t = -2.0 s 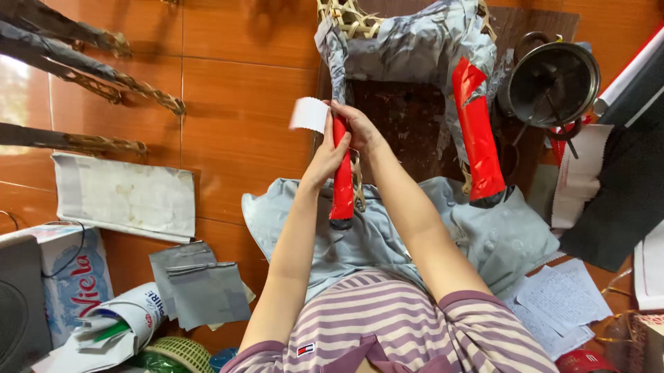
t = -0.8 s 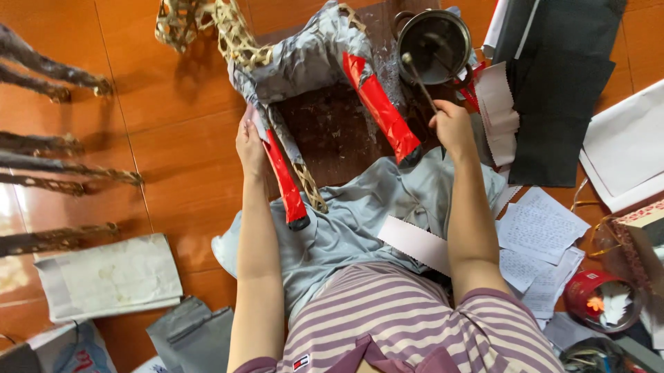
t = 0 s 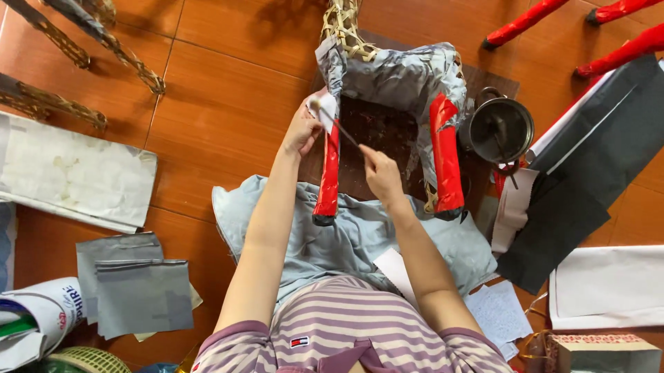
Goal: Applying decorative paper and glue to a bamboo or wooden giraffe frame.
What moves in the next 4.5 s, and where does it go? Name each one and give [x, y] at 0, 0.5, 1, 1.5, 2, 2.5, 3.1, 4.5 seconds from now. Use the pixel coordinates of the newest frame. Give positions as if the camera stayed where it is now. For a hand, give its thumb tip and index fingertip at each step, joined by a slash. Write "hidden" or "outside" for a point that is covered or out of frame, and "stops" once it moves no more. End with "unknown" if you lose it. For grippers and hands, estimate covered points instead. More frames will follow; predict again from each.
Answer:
paper-covered bamboo giraffe frame: [392, 78] [383, 74] [378, 80] [375, 64] [383, 65] [375, 59] [381, 70] [288, 56]
glue brush stick: [340, 128] [493, 131] [488, 140] [488, 140] [488, 140] [488, 140] [488, 140] hidden
red paper strip with white back: [328, 124] [325, 115] [334, 124] [328, 112] [324, 115] [321, 124] [325, 146] [325, 146]
left hand: [322, 126]/[323, 93] [323, 119]/[316, 82] [311, 90]/[331, 91] [328, 113]/[309, 102] [332, 125]/[297, 97] [311, 86]/[302, 71] [329, 117]/[309, 82] [306, 275]/[307, 267]
right hand: [365, 157]/[360, 145] [502, 156]/[505, 149] [330, 132]/[326, 144] [336, 114]/[334, 117] [323, 94]/[321, 93] [334, 128]/[312, 130] [307, 163]/[308, 158] [402, 311]/[400, 292]

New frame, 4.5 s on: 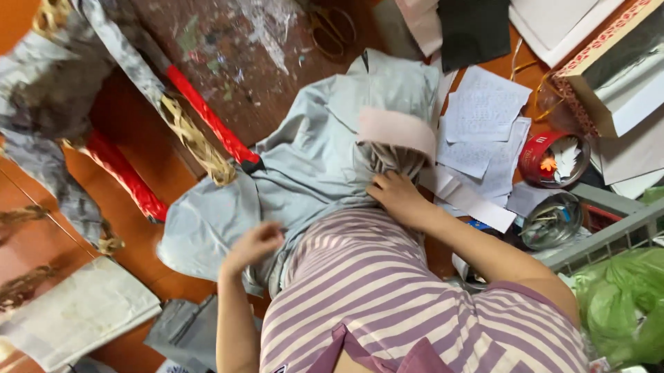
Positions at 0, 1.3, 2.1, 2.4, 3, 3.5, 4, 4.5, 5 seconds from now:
black paper square: hidden hidden [479, 4] [483, 3] outside [311, 141] [265, 92] [272, 96] [297, 109]
black paper square: hidden hidden hidden hidden outside [311, 137] [163, 283] [206, 264] [206, 264]
left hand: [280, 240]/[281, 230] [284, 305]/[283, 308] [253, 238]/[258, 233] [254, 234]/[258, 226] [279, 212]/[279, 200] [290, 152]/[287, 127] [184, 291]/[173, 286] [179, 272]/[174, 272] [289, 153]/[279, 134]
right hand: [382, 206]/[369, 192] [449, 29]/[457, 31] [465, 25]/[475, 31] [475, 23]/[480, 28] [472, 18]/[465, 14] [327, 128]/[314, 115] [297, 100]/[287, 89] [300, 101]/[290, 90] [316, 117]/[313, 110]

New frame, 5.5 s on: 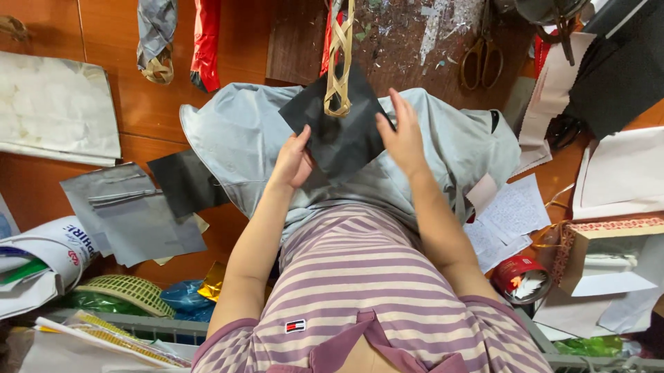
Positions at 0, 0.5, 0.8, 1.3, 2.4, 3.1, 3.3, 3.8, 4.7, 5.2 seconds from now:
paper-covered bamboo giraffe frame: [334, 31] [334, 31] [334, 31] [341, 15] [339, 13] [342, 10] [343, 5] outside outside outside
red paper strip with white back: [481, 193] [481, 193] [481, 193] [481, 193] [481, 193] [481, 193] [481, 193] [481, 193] [479, 193] [473, 206]
black paper square: [337, 126] [334, 130] [324, 119] [320, 93] [341, 98] [357, 100] [351, 97] [342, 95] [313, 103] [311, 113]
left hand: [305, 126]/[319, 121] [307, 126]/[323, 126] [303, 112]/[322, 112] [331, 120]/[321, 100] [337, 72]/[327, 61] [361, 88]/[345, 58] [356, 83]/[347, 64] [354, 86]/[345, 62] [328, 85]/[325, 60] [328, 93]/[324, 85]
right hand: [382, 115]/[391, 93] [369, 123]/[368, 111] [366, 155]/[362, 118] [350, 101]/[355, 100] [345, 71]/[355, 78] [354, 113]/[360, 116] [359, 95]/[362, 100] [359, 94]/[357, 76] [474, 200]/[486, 185] [475, 207]/[467, 202]

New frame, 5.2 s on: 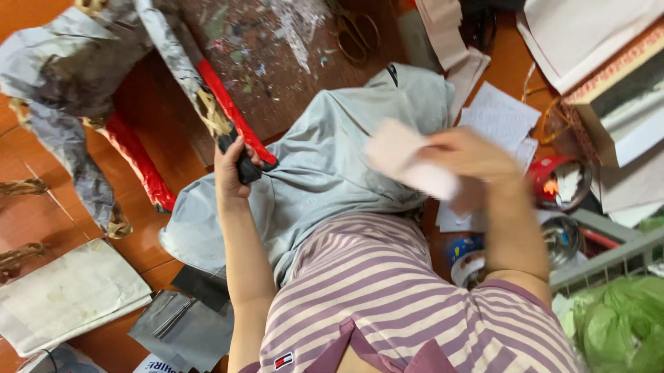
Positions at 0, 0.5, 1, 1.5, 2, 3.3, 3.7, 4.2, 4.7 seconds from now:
paper-covered bamboo giraffe frame: [83, 57] [76, 56] [70, 46] [71, 27] [85, 7] [147, 71] [142, 68] [143, 54] [97, 25]
red paper strip with white back: [410, 157] [397, 127] [369, 128] [526, 4] [433, 4] [275, 99] [272, 96] [286, 93] [316, 85]
spare paper strip with pale pink back: [431, 181] [358, 148] [360, 151] [371, 121] stops
black paper square: [241, 161] [240, 161] [244, 155] [241, 149] [248, 135] [265, 139] stops
left hand: [240, 138]/[237, 133] [247, 141]/[237, 127] [254, 138]/[242, 120] [251, 132]/[241, 114] [256, 118]/[248, 110] [239, 126]/[245, 127] [243, 125]/[242, 124] [268, 116]/[249, 103] [269, 114]/[241, 103]
right hand: [424, 155]/[421, 154] [401, 114]/[408, 113] [377, 120]/[371, 102] [565, 9]/[561, 1] outside [292, 124]/[297, 145] [275, 110]/[271, 103] [286, 113]/[286, 110] [247, 93]/[246, 100]

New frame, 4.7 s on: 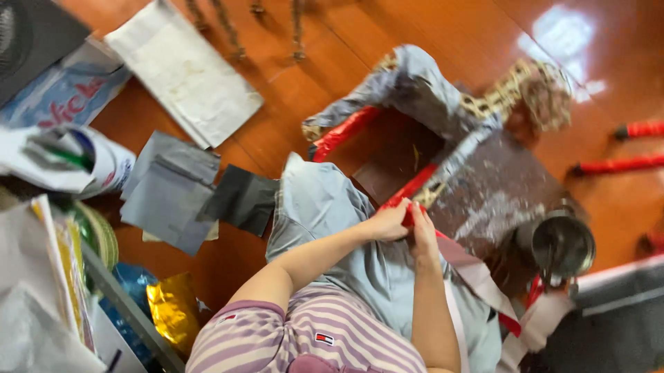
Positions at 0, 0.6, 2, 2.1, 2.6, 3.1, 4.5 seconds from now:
paper-covered bamboo giraffe frame: [431, 98] [436, 93] [429, 109] [429, 110] [440, 109] stops
red paper strip with white back: [462, 264] [459, 238] [481, 241] [488, 242] [433, 215] [490, 209] [425, 201]
left hand: [410, 226]/[409, 201] [420, 216]/[413, 181] [427, 222]/[423, 194] [424, 223]/[421, 199] [424, 195]/[417, 158] [467, 204]/[485, 177] [436, 202]/[433, 158]
right hand: [418, 204]/[408, 201] [429, 203]/[420, 198] [478, 251]/[472, 257] [430, 220]/[430, 213] [431, 190]/[419, 189] [455, 214]/[448, 204] [442, 181]/[430, 179]

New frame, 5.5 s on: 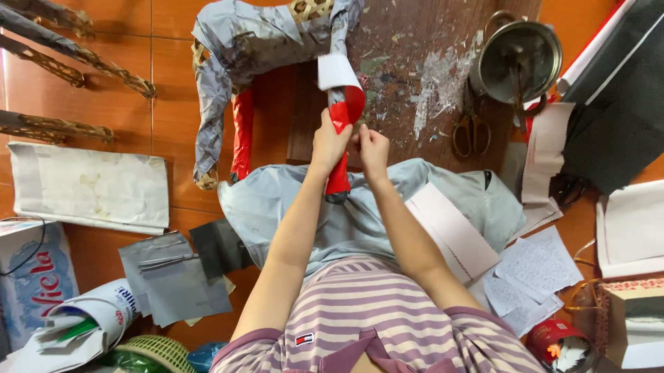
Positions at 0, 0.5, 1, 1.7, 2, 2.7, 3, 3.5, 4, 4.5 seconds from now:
paper-covered bamboo giraffe frame: [272, 41] [272, 34] [267, 29] [264, 32] [263, 36] [261, 51] [257, 52] [264, 55] [263, 52] [252, 50]
glue brush stick: [519, 91] [519, 91] [519, 91] [519, 91] [519, 91] [509, 85] [491, 91] [360, 105] [359, 99] [507, 103]
red paper strip with white back: [348, 106] [331, 124] [363, 73] [333, 111] [328, 106] [330, 118] [327, 122] [332, 104] stops
left hand: [350, 124]/[332, 108] [359, 139]/[326, 102] [370, 74]/[355, 23] [354, 117]/[329, 71] [329, 90]/[286, 57] [327, 78]/[331, 57] [328, 77]/[329, 57] [327, 86]/[327, 61] [329, 98]/[325, 60] [332, 72]/[321, 42]
right hand: [358, 124]/[353, 137] [339, 93]/[331, 102] [353, 92]/[352, 88] [329, 65]/[324, 79] [329, 65]/[314, 77] [507, 108]/[503, 102] [493, 116]/[493, 109] [386, 132]/[382, 120] [385, 121]/[379, 111] [482, 106]/[474, 97]

